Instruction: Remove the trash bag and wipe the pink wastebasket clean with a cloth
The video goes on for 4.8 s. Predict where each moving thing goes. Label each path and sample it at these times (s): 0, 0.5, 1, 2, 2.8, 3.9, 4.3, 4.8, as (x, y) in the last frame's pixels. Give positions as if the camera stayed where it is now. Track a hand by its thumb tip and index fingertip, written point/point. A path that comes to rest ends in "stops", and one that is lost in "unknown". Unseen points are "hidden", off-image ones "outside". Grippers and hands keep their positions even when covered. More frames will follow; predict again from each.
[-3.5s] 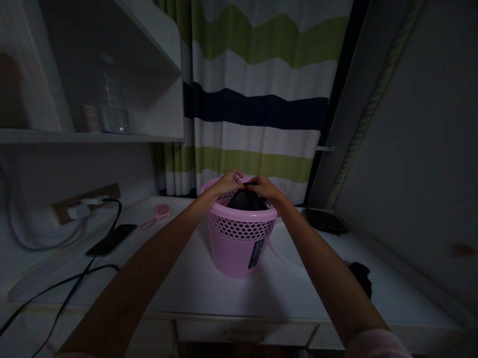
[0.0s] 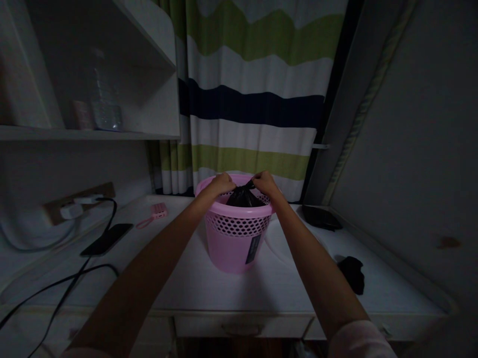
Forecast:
black trash bag: (244, 197) (241, 199) (242, 200) (242, 202) (239, 194) (177, 157) (162, 193) (171, 201)
left hand: (232, 188)/(233, 189) (242, 188)/(243, 190) (242, 195)/(240, 196) (244, 200)/(240, 201) (241, 181)/(242, 181) (164, 121)/(171, 110) (151, 167)/(158, 159) (165, 183)/(172, 179)
right hand: (255, 182)/(250, 183) (249, 182)/(245, 185) (248, 183)/(243, 187) (246, 182)/(243, 185) (242, 198)/(240, 180) (176, 116)/(182, 119) (161, 165)/(164, 163) (173, 188)/(176, 181)

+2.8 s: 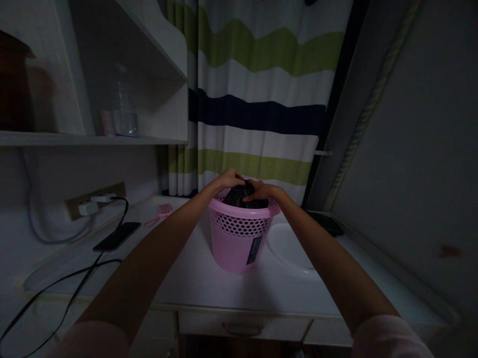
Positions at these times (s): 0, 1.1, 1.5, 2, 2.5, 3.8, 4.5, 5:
black trash bag: (242, 197) (161, 164) (153, 194) (169, 199) (175, 206) (168, 207) (176, 212) (176, 212)
left hand: (245, 185)/(246, 185) (179, 130)/(186, 121) (163, 169)/(169, 162) (173, 185)/(180, 181) (175, 202)/(182, 198) (173, 194)/(178, 191) (196, 182)/(198, 183) (214, 187)/(213, 192)
right hand: (246, 200)/(244, 184) (189, 125)/(194, 127) (172, 168)/(174, 166) (180, 189)/(183, 183) (183, 205)/(183, 200) (178, 192)/(181, 186) (193, 169)/(195, 159) (267, 185)/(267, 179)

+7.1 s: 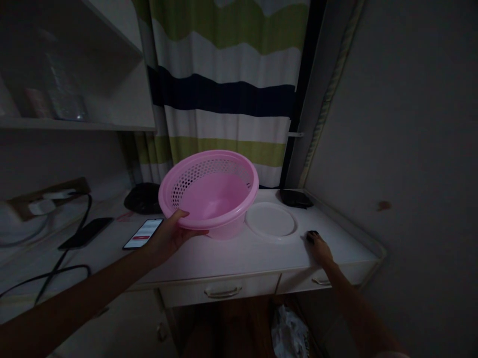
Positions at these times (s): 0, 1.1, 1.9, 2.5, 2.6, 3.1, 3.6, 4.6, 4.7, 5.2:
pink wastebasket: (211, 195) (216, 204) (214, 206) (215, 204) (215, 204) (214, 202) stops
black cloth: (312, 237) (206, 194) (205, 181) (194, 186) (195, 186) (215, 189) (192, 179) (192, 182) (193, 181) (205, 182)
left hand: (190, 214)/(194, 205) (197, 184)/(205, 186) (204, 180)/(200, 187) (198, 179)/(199, 184) (197, 179)/(198, 184) (197, 176)/(195, 186) (195, 178)/(197, 185) (194, 176)/(198, 183) stops
right hand: (313, 243)/(307, 233) (206, 204)/(198, 187) (208, 184)/(209, 180) (199, 188)/(197, 179) (200, 188)/(199, 180) (226, 189)/(213, 184) (201, 178)/(194, 174) (191, 188)/(195, 181) (192, 187)/(197, 181) (206, 186)/(207, 184)

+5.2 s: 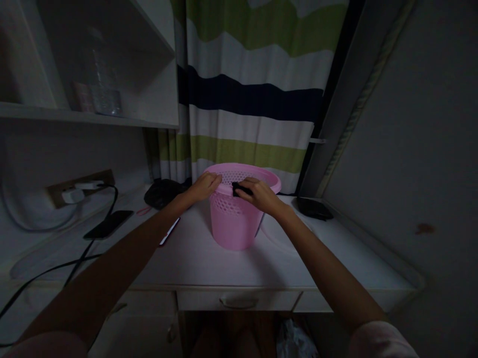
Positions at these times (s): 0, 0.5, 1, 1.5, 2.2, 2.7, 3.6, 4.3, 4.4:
black cloth: (240, 189) (233, 188) (230, 190) (232, 189) (248, 191) (228, 189) (246, 190) (224, 188) (232, 190)
right hand: (236, 192)/(235, 189) (229, 192)/(232, 185) (228, 193)/(226, 190) (228, 192)/(227, 189) (243, 194)/(242, 192) (225, 191)/(224, 188) (241, 193)/(241, 192) (222, 190)/(221, 184) (229, 192)/(228, 188)

